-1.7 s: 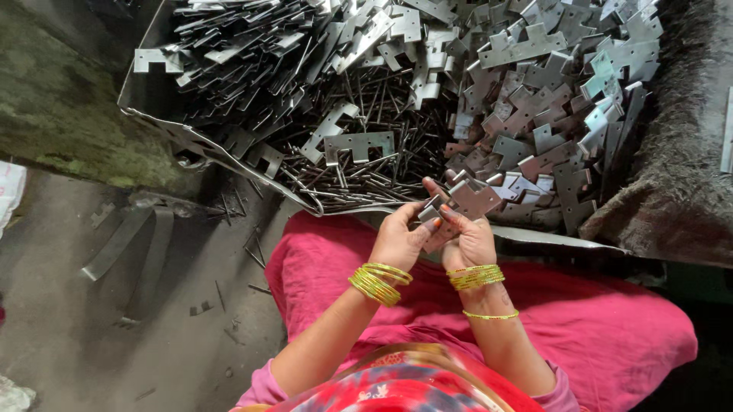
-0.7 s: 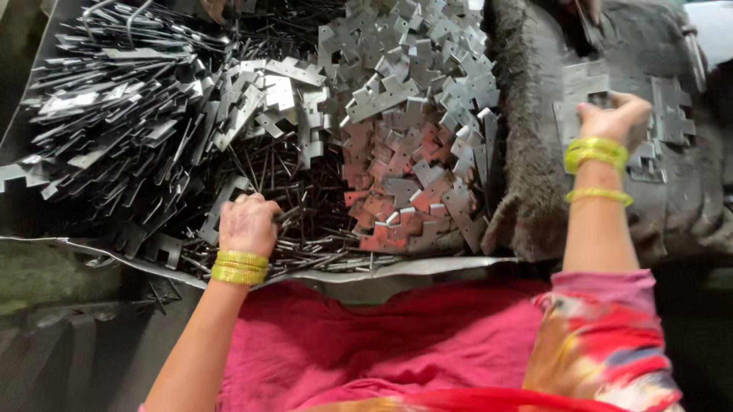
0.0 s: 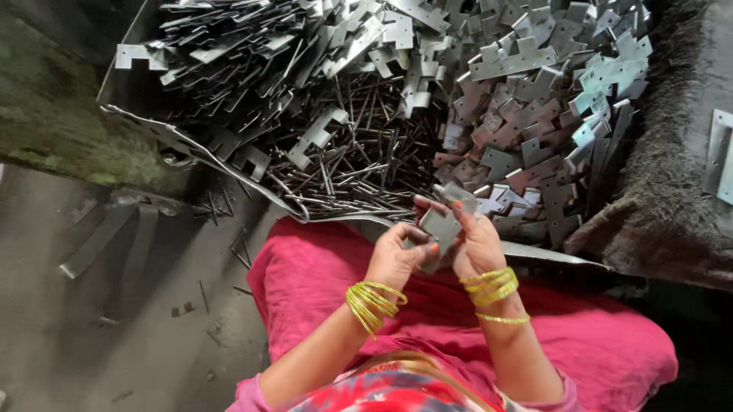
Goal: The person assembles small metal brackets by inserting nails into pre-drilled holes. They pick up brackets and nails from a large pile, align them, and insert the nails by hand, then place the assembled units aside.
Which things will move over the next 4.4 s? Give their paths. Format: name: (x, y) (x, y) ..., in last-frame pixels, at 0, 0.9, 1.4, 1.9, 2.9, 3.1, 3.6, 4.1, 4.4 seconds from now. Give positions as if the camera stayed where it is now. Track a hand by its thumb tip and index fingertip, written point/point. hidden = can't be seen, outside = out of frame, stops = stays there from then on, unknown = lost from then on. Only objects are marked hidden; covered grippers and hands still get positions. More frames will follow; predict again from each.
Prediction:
notched steel hinge leaf: (444, 227) (393, 174) (583, 279) (454, 254) (425, 258) (531, 212) outside hidden hidden
notched steel hinge leaf: (315, 136) (315, 136) (315, 136) (315, 136) (315, 136) (323, 123) (316, 144) (448, 235) (401, 147)
tabbed steel hinge leaf: hidden hidden (494, 173) (424, 246) (423, 251) (523, 205) outside hidden hidden
steel nail: hidden hidden (620, 251) (449, 228) hidden hidden hidden hidden hidden
left hand: (430, 241)/(422, 232) (351, 205)/(356, 200) (489, 176)/(483, 158) (424, 214)/(433, 207) (395, 216)/(398, 214) (330, 137)/(312, 130) (301, 142)/(296, 142) (425, 218)/(428, 216) (316, 216)/(321, 210)
right hand: (462, 197)/(441, 190) (401, 177)/(405, 176) (590, 248)/(575, 239) (454, 219)/(440, 209) (441, 266)/(440, 243) (533, 226)/(545, 212) outside (449, 211)/(430, 201) (403, 162)/(403, 157)

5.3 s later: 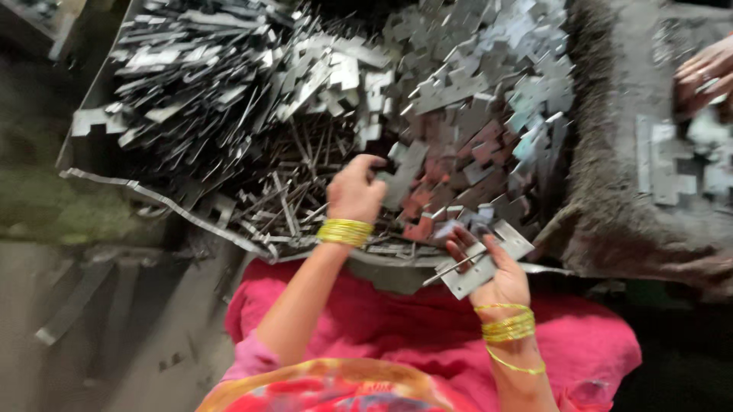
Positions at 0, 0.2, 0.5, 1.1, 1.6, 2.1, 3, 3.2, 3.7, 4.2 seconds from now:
notched steel hinge leaf: (487, 261) (437, 268) (402, 263) (419, 249) (343, 259) (403, 264) hidden hidden hidden hidden
notched steel hinge leaf: (215, 208) (215, 208) (215, 208) (215, 208) (215, 208) (270, 202) (395, 187) (432, 228) (337, 195) (626, 225)
tabbed steel hinge leaf: (402, 174) (338, 222) (355, 202) (431, 221) (373, 243) (418, 253) hidden hidden hidden hidden
steel nail: (452, 269) (415, 283) (393, 268) hidden hidden hidden hidden hidden hidden hidden
left hand: (374, 184)/(376, 167) (319, 205)/(332, 200) (344, 200)/(341, 190) (422, 211)/(416, 196) (358, 256)/(365, 235) (273, 190)/(254, 196) (379, 214)/(385, 205) (406, 285)/(421, 269) (283, 262)/(281, 247) (450, 176)/(430, 174)
right hand: (490, 239)/(470, 227) (436, 247)/(429, 230) (404, 237)/(402, 232) (438, 216)/(424, 207) (392, 222)/(399, 196) (428, 267)/(426, 254) (584, 159)/(556, 170) (449, 212)/(422, 210) (344, 194)/(347, 192) (572, 217)/(576, 208)

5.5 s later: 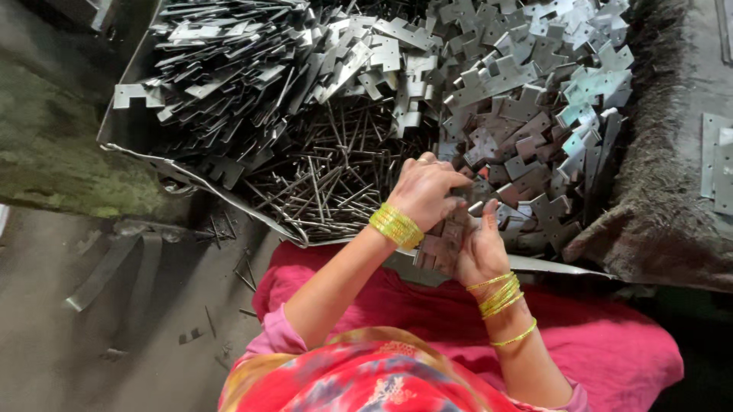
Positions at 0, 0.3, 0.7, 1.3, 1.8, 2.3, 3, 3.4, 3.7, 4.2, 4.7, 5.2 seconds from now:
notched steel hinge leaf: (447, 238) (443, 229) (408, 215) (444, 221) outside hidden hidden hidden hidden hidden hidden hidden
notched steel hinge leaf: hidden hidden hidden hidden (340, 168) (392, 210) (365, 198) stops
notched steel hinge leaf: hidden hidden hidden hidden hidden outside (416, 173) (386, 143) (465, 152) (587, 244) (532, 253) (507, 237)
tabbed steel hinge leaf: (449, 223) (449, 215) (412, 208) (447, 217) outside hidden hidden hidden hidden hidden hidden hidden
tabbed steel hinge leaf: hidden hidden hidden hidden hidden hidden hidden hidden hidden (478, 144) (487, 202) (465, 193)
steel nail: hidden hidden hidden hidden hidden hidden hidden hidden hidden (536, 255) (496, 265) (481, 251)
left hand: (462, 204)/(467, 182) (436, 274)/(447, 202) (399, 233)/(399, 221) (285, 138)/(273, 141) (322, 168)/(312, 168) (371, 203)/(368, 189) (361, 216)/(370, 216) (330, 220)/(338, 215) (411, 177)/(411, 175) (457, 164)/(453, 158) (438, 199)/(443, 194) (443, 197)/(435, 190)
right hand: (485, 200)/(447, 200) (445, 214)/(443, 198) (410, 212)/(413, 189) (452, 235)/(453, 224) outside (732, 197)/outside (430, 199)/(412, 179) (398, 156)/(400, 154) (461, 180)/(475, 171) (588, 223)/(575, 216) (525, 235)/(510, 226) (492, 226)/(490, 212)

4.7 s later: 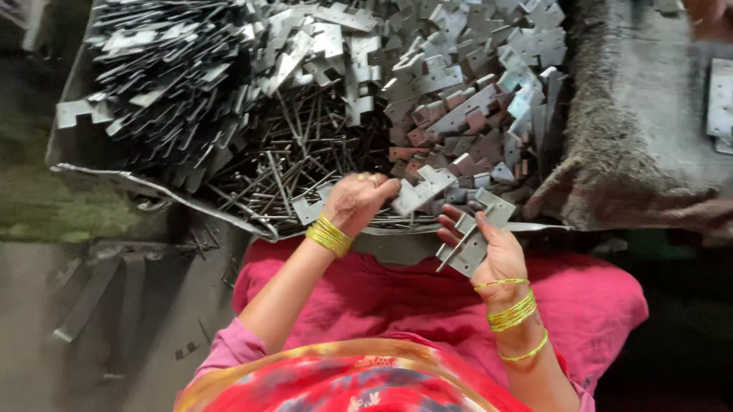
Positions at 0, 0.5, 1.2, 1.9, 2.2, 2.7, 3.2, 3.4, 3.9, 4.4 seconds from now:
notched steel hinge leaf: (314, 205) (314, 205) (314, 205) (328, 195) (352, 181) (353, 140) (462, 172) (508, 233) (435, 244) (399, 234)
notched steel hinge leaf: (476, 233) (440, 221) (371, 232) (646, 102) (605, 105) stops
tabbed steel hinge leaf: (423, 190) (392, 183) (354, 229) (650, 100) (610, 102) stops
tabbed steel hinge leaf: hidden hidden hidden hidden hidden hidden hidden hidden (317, 199) (289, 204)
steel nail: (457, 248) (439, 237) (399, 221) hidden hidden hidden hidden hidden hidden hidden
steel nail: hidden hidden hidden hidden hidden hidden hidden (508, 216) (429, 242) (397, 230)
left hand: (389, 191)/(393, 185) (394, 188)/(386, 182) (397, 243)/(399, 231) (315, 210)/(309, 191) (347, 208)/(335, 184) (305, 228)/(299, 217) (387, 182)/(383, 169) (408, 180)/(403, 166) (304, 193)/(295, 193) (297, 195)/(280, 165)
right hand: (480, 214)/(465, 207) (446, 210)/(443, 196) (432, 211)/(442, 184) (644, 113)/(691, 105) (470, 183)/(462, 181) (358, 157)/(360, 153) (451, 170)/(448, 166) (517, 207)/(504, 203) (442, 222)/(433, 218) (403, 217)/(395, 207)

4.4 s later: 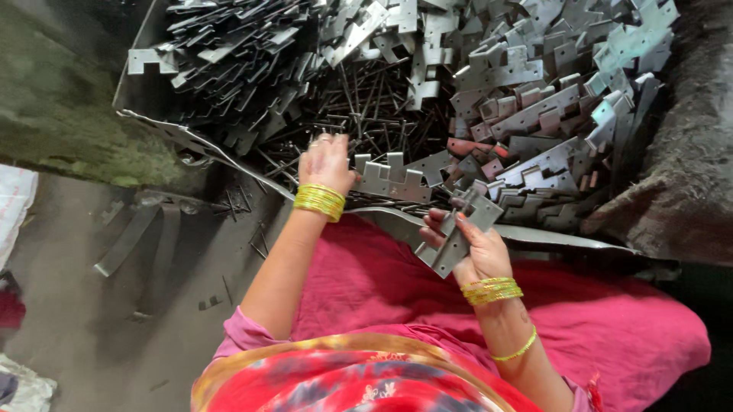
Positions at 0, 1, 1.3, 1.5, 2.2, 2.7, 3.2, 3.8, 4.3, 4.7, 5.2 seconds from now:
notched steel hinge leaf: (460, 231) (402, 222) (416, 205) (529, 173) hidden hidden hidden hidden hidden hidden hidden
notched steel hinge leaf: hidden hidden hidden hidden outside (580, 155) (426, 117) (522, 71) (466, 198) (439, 221) (423, 234)
tabbed steel hinge leaf: (393, 180) (393, 180) (393, 180) (393, 180) (393, 180) (393, 180) (393, 180) (401, 186) (413, 152) (443, 202) (418, 233)
tabbed steel hinge leaf: hidden hidden hidden hidden (419, 183) (442, 182) hidden hidden hidden hidden (410, 183)
steel nail: (454, 227) (397, 214) hidden hidden hidden hidden hidden hidden hidden hidden hidden
left hand: (354, 175)/(342, 142) (394, 227)/(398, 208) (328, 131)/(313, 125) (264, 101)/(264, 109) (403, 183)/(407, 167) (432, 174)/(435, 167) (372, 179)/(362, 163) (393, 167)/(390, 161) (397, 138)/(395, 119) (446, 195)/(441, 157) (414, 260)/(424, 205)
right hand: (462, 214)/(455, 203) (436, 206)/(451, 167) (433, 216)/(438, 209) (528, 191)/(534, 182) (722, 207)/outside (527, 200)/(543, 159) (421, 125)/(420, 131) (508, 79)/(507, 78) (460, 181)/(457, 169) (494, 172)/(451, 159) (435, 191)/(428, 186)

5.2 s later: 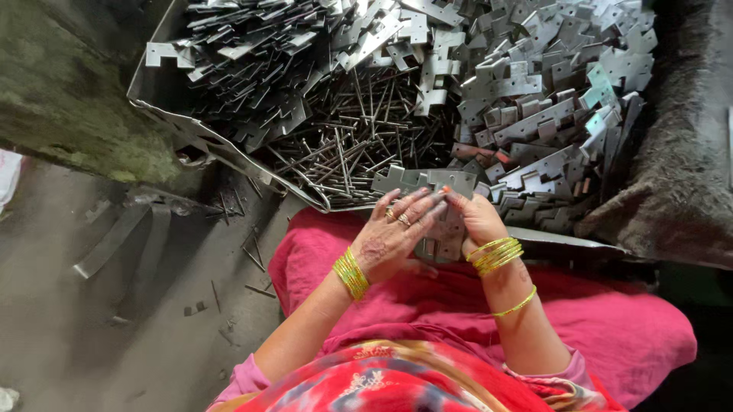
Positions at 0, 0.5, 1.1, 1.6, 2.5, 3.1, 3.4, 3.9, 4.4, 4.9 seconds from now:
notched steel hinge leaf: (444, 232) (474, 214) (476, 252) (503, 269) outside hidden hidden hidden hidden hidden
notched steel hinge leaf: hidden hidden hidden hidden (456, 215) (397, 139) (457, 130) (482, 217) (422, 205) (417, 206)
tabbed steel hinge leaf: (444, 229) (479, 210) (478, 247) (509, 266) outside hidden hidden hidden hidden hidden
steel nail: hidden hidden hidden hidden hidden hidden (427, 134) (474, 225) (407, 193) hidden
left hand: (426, 261)/(440, 205) (460, 233)/(463, 227) (409, 142)/(407, 138) (337, 62)/(336, 69) (432, 207)/(435, 196) (329, 183)/(332, 174) (382, 182)/(381, 174) (389, 180)/(385, 169) (410, 216)/(399, 201) (339, 150)/(339, 145)
right hand: (447, 193)/(439, 188) (465, 200)/(474, 178) (474, 269)/(475, 254) (488, 282)/(493, 268) (508, 207)/(515, 170) (403, 146)/(412, 143) (461, 146)/(472, 147) (486, 194)/(480, 184) (418, 191)/(412, 180) (443, 220)/(443, 212)

